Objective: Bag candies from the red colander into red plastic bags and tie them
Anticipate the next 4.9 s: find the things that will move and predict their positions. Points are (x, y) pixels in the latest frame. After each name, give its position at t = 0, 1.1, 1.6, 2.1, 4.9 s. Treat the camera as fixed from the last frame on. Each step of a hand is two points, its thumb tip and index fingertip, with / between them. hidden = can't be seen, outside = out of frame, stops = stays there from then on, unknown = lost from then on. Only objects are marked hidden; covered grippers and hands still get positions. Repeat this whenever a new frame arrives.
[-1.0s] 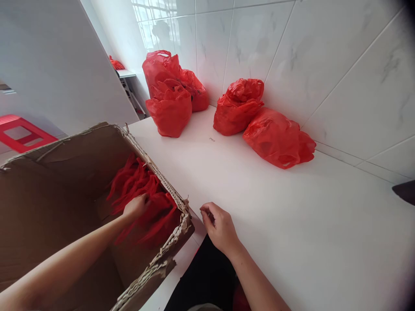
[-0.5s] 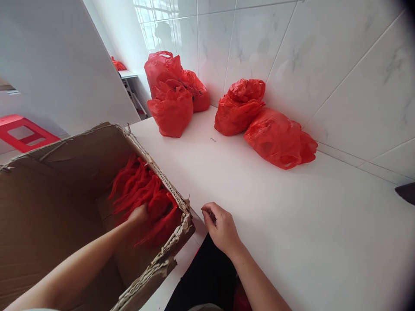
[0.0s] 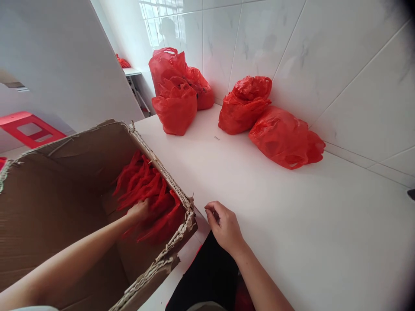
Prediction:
bunch of red fabric pouches: (148, 197) (145, 190) (151, 190) (161, 190) (161, 190)
left hand: (155, 208)/(153, 203) (169, 209)/(167, 204) unknown
right hand: (208, 211)/(205, 212) (209, 211)/(205, 211) (209, 212)/(204, 212) (225, 218)/(215, 211) unknown

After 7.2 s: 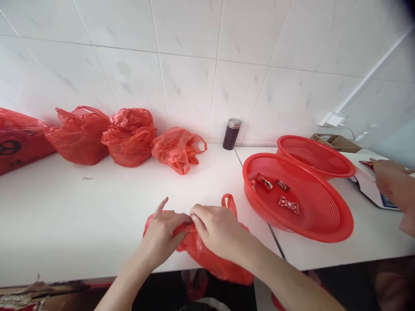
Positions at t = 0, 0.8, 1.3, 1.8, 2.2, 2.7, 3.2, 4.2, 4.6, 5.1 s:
thin red plastic bag: (206, 247) (201, 204) (195, 197) (208, 218) (214, 249) (217, 225) (215, 224) (219, 232) (224, 232) (205, 222)
dark red COCO candy: (254, 185) (254, 185) (254, 185) (254, 185) (242, 175) (250, 164) (213, 226) stops
red snack packet: hidden hidden hidden hidden hidden hidden hidden (251, 183) (242, 178) (235, 196)
left hand: (180, 229)/(191, 226) (181, 226)/(181, 206) (156, 209)/(162, 193) (164, 216)/(163, 188) (173, 231)/(177, 205) (179, 213)/(172, 196) (196, 217)/(174, 191) (191, 227)/(184, 201) (195, 211)/(183, 188) (183, 216)/(170, 188)
right hand: (198, 219)/(191, 222) (234, 211)/(215, 183) (236, 202)/(216, 184) (269, 220)/(264, 205) (243, 180)/(239, 167) (249, 166)/(246, 164) unknown

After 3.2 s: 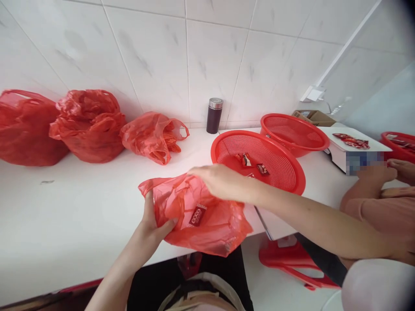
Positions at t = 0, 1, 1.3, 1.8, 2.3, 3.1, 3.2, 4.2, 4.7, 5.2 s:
thin red plastic bag: (196, 213) (201, 220) (205, 221) (186, 213) (189, 215) (186, 211) (185, 212) (181, 212) stops
red snack packet: hidden (234, 166) (220, 163) (213, 184) (206, 206) stops
small orange-red candy: hidden hidden hidden (235, 162) (237, 159) (194, 202) stops
red candy packet with white dots: (254, 182) (254, 182) (254, 182) (254, 182) (254, 182) (254, 182) (254, 182) (254, 182) (253, 182) (238, 164)
left hand: (175, 210)/(150, 185) (170, 221)/(163, 194) (172, 205)/(159, 181) (160, 212)/(143, 183) (162, 216)/(157, 190) (157, 210)/(147, 186) (157, 212)/(153, 190) (160, 210)/(147, 188) (158, 209)/(142, 186) (155, 212)/(138, 187)

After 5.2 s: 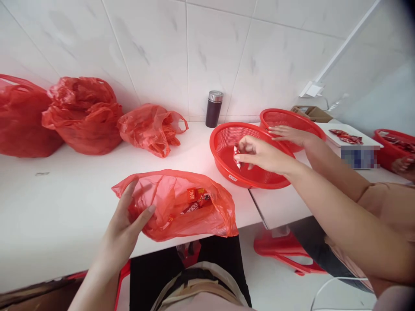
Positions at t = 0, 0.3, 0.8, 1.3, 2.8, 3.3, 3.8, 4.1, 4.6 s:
thin red plastic bag: (180, 205) (172, 205) (176, 207) (177, 210) (154, 156) (117, 181) (128, 166) (128, 184) (107, 200)
red candy packet with white dots: (237, 156) (182, 192) (180, 198) (180, 198) hidden hidden hidden hidden hidden
small dark red and white candy: (257, 160) (257, 160) (253, 158) (239, 149) hidden hidden hidden hidden hidden
left hand: (155, 202)/(137, 179) (156, 203)/(134, 178) (146, 213)/(138, 190) (134, 215)/(102, 188) (57, 87)/(71, 103) (46, 141)/(51, 147) unknown
right hand: (231, 160)/(230, 156) (189, 187)/(187, 182) (258, 138)/(257, 136) (241, 151)/(242, 149) (196, 91)/(200, 68) (131, 102)/(113, 86) (169, 98)/(153, 80) (162, 112)/(149, 96) (71, 92)/(68, 81)

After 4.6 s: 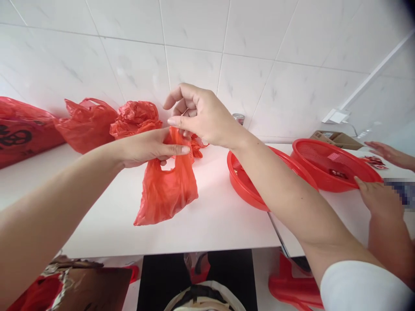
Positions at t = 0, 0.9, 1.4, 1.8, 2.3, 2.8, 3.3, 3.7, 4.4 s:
thin red plastic bag: (167, 188) (178, 172) (178, 200) (171, 193) (179, 190) (182, 184) (182, 183) (185, 183) (188, 181)
left hand: (190, 146)/(192, 144) (179, 155)/(181, 156) (166, 175)/(175, 175) unknown
right hand: (168, 119)/(168, 113) (186, 137)/(181, 138) (187, 161)/(193, 169) (189, 167)/(188, 170) (190, 172)/(189, 173) (194, 169)/(194, 171) (195, 169)/(195, 171) (202, 166)/(200, 167) (209, 161)/(206, 164)

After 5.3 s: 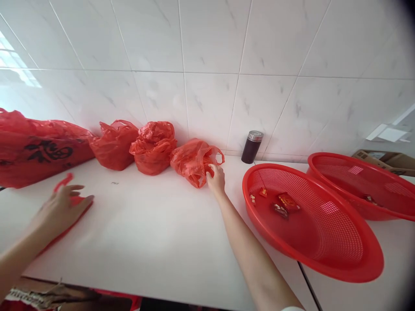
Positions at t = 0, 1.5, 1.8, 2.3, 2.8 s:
thin red plastic bag: (206, 168) (199, 230) (205, 224) (188, 231) (196, 232)
right hand: (209, 174)/(209, 168) (216, 219)/(210, 209) (224, 224)/(232, 202) (227, 219)/(232, 205) (223, 230)/(230, 207)

